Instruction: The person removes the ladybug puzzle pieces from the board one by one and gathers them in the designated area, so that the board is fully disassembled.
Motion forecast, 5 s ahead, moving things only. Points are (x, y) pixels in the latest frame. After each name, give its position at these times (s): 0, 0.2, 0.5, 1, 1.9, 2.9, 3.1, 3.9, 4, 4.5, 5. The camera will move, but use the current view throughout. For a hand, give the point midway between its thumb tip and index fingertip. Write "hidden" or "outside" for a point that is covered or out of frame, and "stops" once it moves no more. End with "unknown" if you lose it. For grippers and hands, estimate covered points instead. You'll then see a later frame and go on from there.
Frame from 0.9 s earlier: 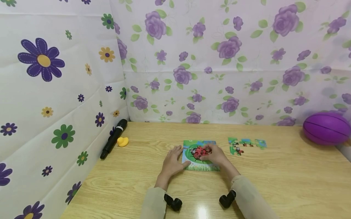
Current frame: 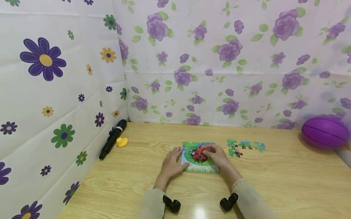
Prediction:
red ladybug-body puzzle piece: (201, 151) (202, 150) (208, 147) (229, 146) (249, 152) stops
right hand: (201, 148) (202, 147) (208, 144) (229, 142) (247, 148) (247, 150) (248, 150) (234, 144) (229, 144) (212, 149) (208, 154)

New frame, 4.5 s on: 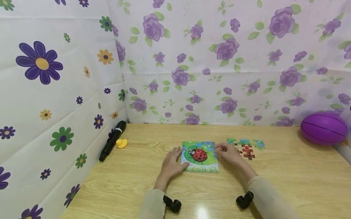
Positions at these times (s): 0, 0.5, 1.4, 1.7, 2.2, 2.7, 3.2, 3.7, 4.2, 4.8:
red and green puzzle piece: (211, 156) (211, 156) (210, 155) (210, 154) (209, 153) (211, 152) (219, 143) (243, 143) (259, 148) (263, 153)
right hand: (211, 148) (207, 153) (207, 153) (207, 155) (210, 153) (212, 151) (219, 143) (243, 141) (259, 145) (263, 151)

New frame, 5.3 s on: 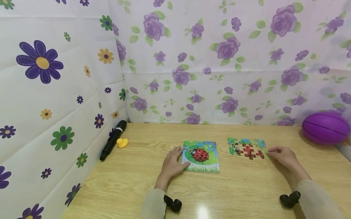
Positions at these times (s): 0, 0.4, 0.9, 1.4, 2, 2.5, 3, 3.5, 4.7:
pale blue and green corner puzzle piece: (190, 166) (190, 166) (190, 166) (190, 166) (190, 166) (190, 166) (188, 163) (188, 160) (232, 160)
right hand: (263, 150) (263, 151) (262, 148) (230, 148) (191, 157) (189, 162) (189, 161) (189, 159) (229, 155)

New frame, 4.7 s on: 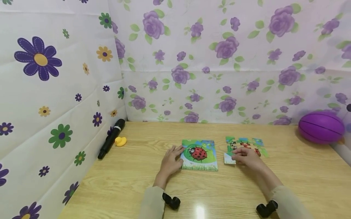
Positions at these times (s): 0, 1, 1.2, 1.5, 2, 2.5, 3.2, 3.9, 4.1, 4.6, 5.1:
right hand: (228, 154) (233, 158) (232, 158) (232, 158) (231, 155) (204, 158) (200, 162) (200, 161) (201, 160) (201, 160) (203, 156)

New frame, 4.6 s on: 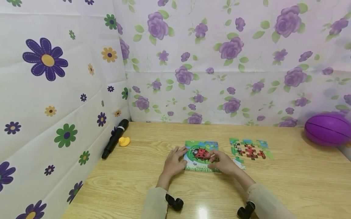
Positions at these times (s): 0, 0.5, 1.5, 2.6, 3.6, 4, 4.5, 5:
grass-patterned edge puzzle piece: (202, 165) (203, 163) (240, 159) (257, 166) stops
right hand: (204, 161) (206, 157) (241, 154) (256, 161) (256, 161) (251, 156) (223, 154) (210, 161)

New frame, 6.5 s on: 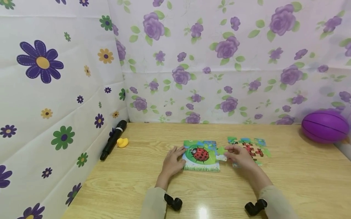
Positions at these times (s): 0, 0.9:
light green and white corner puzzle piece: (221, 155) (268, 158)
right hand: (221, 150) (264, 153)

